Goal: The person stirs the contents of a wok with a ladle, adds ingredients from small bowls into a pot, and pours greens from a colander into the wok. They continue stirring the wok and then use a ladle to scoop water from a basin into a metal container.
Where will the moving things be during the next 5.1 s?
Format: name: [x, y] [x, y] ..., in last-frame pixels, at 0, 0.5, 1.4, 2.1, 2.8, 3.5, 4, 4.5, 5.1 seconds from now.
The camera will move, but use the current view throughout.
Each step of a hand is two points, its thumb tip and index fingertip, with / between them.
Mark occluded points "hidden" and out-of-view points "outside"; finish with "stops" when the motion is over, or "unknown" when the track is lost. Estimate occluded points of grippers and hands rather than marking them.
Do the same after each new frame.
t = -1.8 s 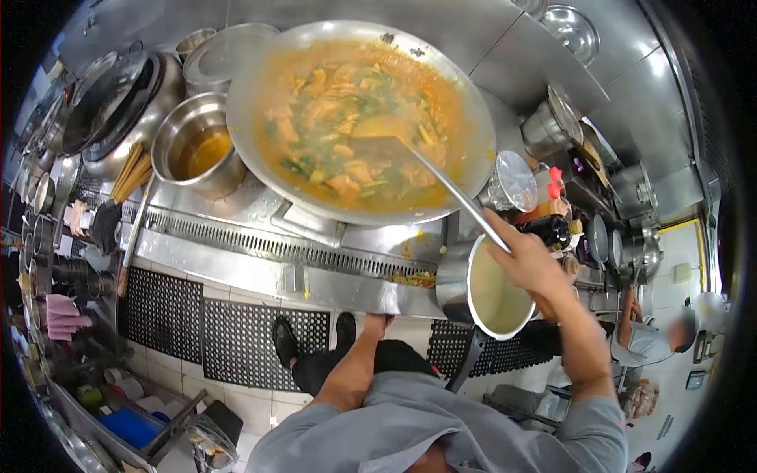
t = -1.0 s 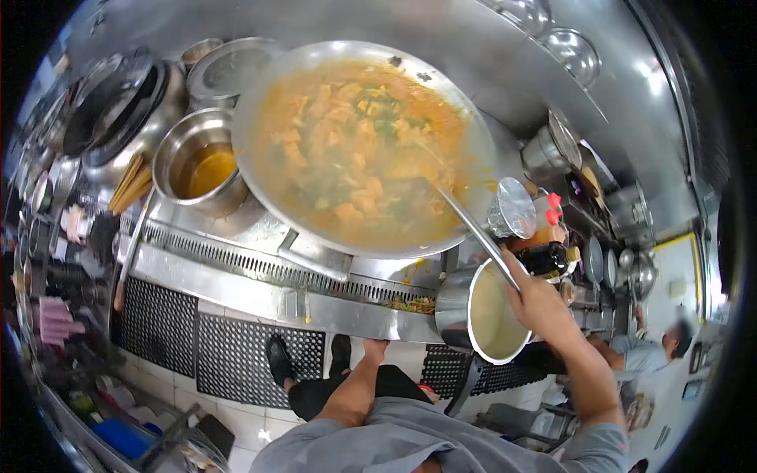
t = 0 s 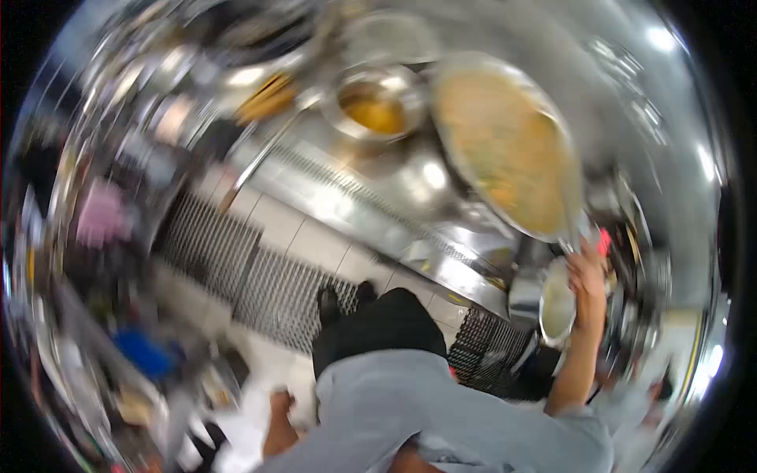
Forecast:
large ladle with light wooden handle: [572, 207] [541, 160] [566, 167] [585, 247] [549, 208] [574, 186] [538, 197] [572, 162] [565, 176]
left hand: [287, 386]/[291, 389] [248, 319]/[251, 319] [527, 249]/[527, 237] [507, 238]/[497, 227] [510, 239]/[502, 229] [507, 242]/[497, 229] [503, 240]/[493, 229] [505, 242]/[496, 230] [510, 236]/[503, 226]
right hand: [571, 253]/[572, 231] [542, 181]/[540, 164] [563, 189]/[562, 178] [603, 302]/[602, 270] [551, 251]/[556, 233] [572, 228]/[568, 208] [538, 217]/[530, 207] [567, 198]/[562, 180] [569, 212]/[568, 204]

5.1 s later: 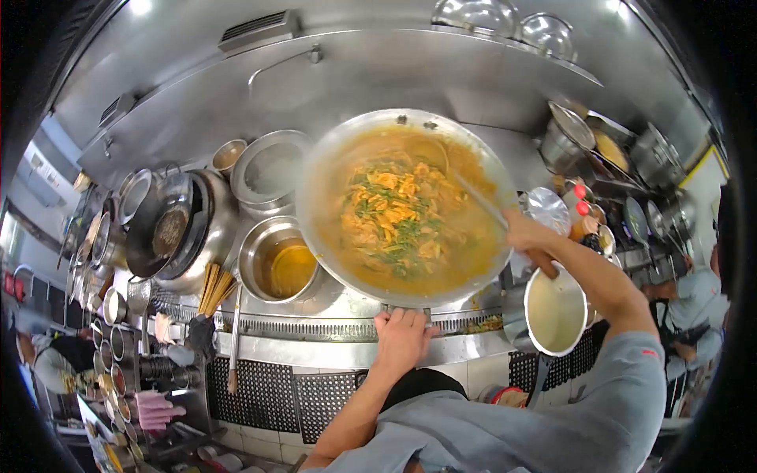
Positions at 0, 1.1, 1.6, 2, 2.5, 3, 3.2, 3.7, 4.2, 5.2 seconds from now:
large ladle with light wooden handle: [483, 201] [484, 203] [452, 247] [484, 273] [452, 292] [478, 296] [525, 304] [444, 248] [462, 232] [462, 236]
large steel wok of curry: [406, 207] [417, 208] [411, 207] [410, 214] [388, 221] [394, 219] [399, 219] [394, 215] [402, 223] [422, 224]
left hand: [435, 328]/[422, 324] [434, 330]/[421, 326] [433, 332]/[420, 328] [436, 332]/[424, 329] [436, 334]/[424, 326] [427, 330]/[417, 323] [423, 330]/[413, 324] [421, 329]/[410, 325] [418, 332]/[409, 327] [436, 326]/[425, 322]
right hand: [506, 237]/[504, 225] [516, 251]/[512, 237] [476, 264]/[470, 265] [508, 319]/[503, 310] [470, 352]/[470, 334] [523, 348]/[523, 326] [575, 376]/[575, 349] [464, 293]/[467, 280] [481, 270]/[485, 258] [477, 279]/[475, 261]

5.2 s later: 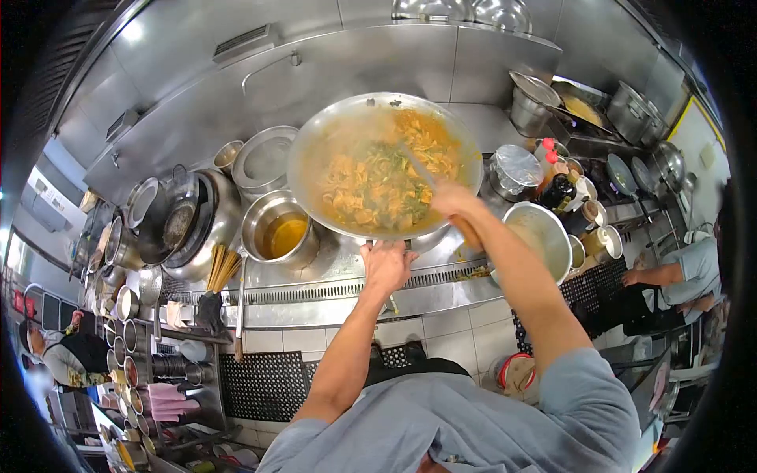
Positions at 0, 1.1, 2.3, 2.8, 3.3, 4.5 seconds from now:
large ladle with light wooden handle: [422, 173] [444, 234] [520, 169] [434, 171] [397, 158] [426, 201]
large steel wok of curry: [386, 166] [383, 168] [397, 164] [378, 164] [370, 163] [388, 165]
right hand: [441, 207]/[439, 195] [466, 268]/[468, 239] [556, 200]/[536, 176] [440, 188]/[441, 170] [408, 178]/[404, 159] [484, 221]/[453, 202]

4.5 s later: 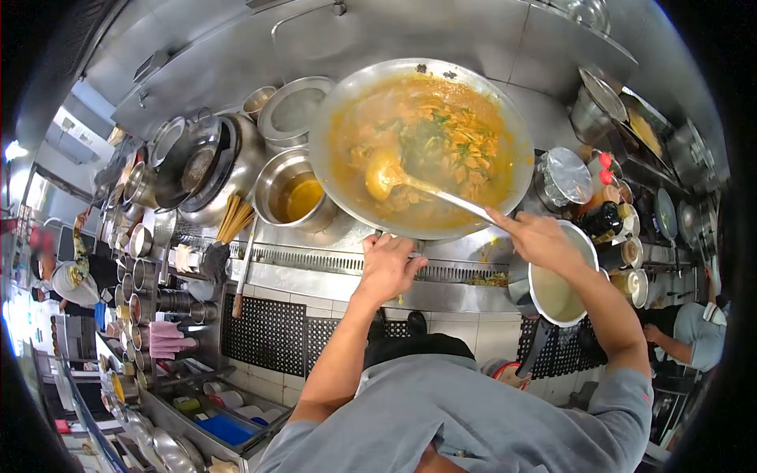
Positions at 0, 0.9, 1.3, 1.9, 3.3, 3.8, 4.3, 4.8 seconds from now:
large ladle with light wooden handle: [455, 201] [516, 210] [457, 229] [447, 210] [413, 186] [382, 169] [423, 157] [445, 128]
left hand: [423, 260]/[412, 254] [419, 259]/[411, 252] [425, 255]/[418, 253] [423, 258]/[416, 250] [297, 375]/[300, 379] [298, 364]/[298, 367] [302, 377]/[302, 378] [329, 368]/[331, 371]
right hand: [516, 241]/[486, 210] [513, 303]/[522, 278] [456, 283]/[462, 291] [442, 258]/[446, 249] [404, 223]/[412, 223] [387, 213]/[396, 214] [442, 203]/[448, 183] [467, 163]/[467, 148]

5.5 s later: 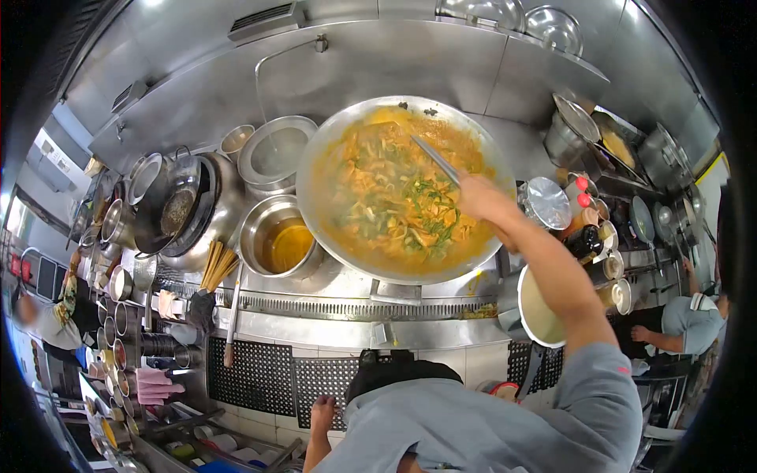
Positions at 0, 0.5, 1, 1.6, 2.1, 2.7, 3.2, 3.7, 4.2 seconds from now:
large ladle with light wooden handle: [440, 162] [408, 186] [440, 245] [486, 295] [489, 253] [489, 256] [462, 191] [456, 204] [500, 277]
left hand: [330, 399]/[333, 401] [359, 332]/[360, 321] [421, 305]/[415, 301] [418, 306]/[411, 302] [416, 303]/[413, 300] [421, 304]/[416, 299] [424, 306]/[418, 304] stops
right hand: [472, 204]/[465, 185] [435, 224]/[431, 197] [482, 288]/[471, 252] [520, 345]/[522, 309] [496, 301]/[505, 264] [490, 286]/[493, 260] [463, 225]/[464, 206] [463, 239]/[466, 203] [487, 341]/[490, 331]

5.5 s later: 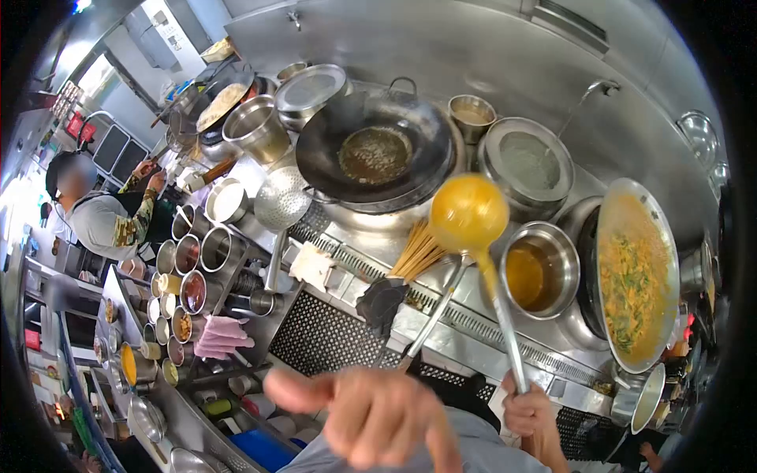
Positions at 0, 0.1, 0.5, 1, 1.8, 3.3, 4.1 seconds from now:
large ladle with light wooden handle: [502, 313] [521, 269] [533, 282] [459, 256] [453, 257] [463, 269] [454, 250]
small steel ladle with dark handle: [438, 307] [438, 307] [438, 307] [442, 301] [551, 209] [559, 241] [561, 232]
left hand: [278, 373]/[345, 439] [231, 423]/[326, 465] [428, 308]/[457, 323] [456, 276]/[458, 284] [455, 258]/[456, 270] [481, 211]/[476, 202] [494, 200]/[487, 196]
right hand: [519, 396]/[511, 383] [528, 374]/[517, 357] [510, 354]/[511, 345] [411, 352]/[428, 353] [538, 235]/[540, 237] [579, 278]/[566, 265] [582, 259]/[573, 251]

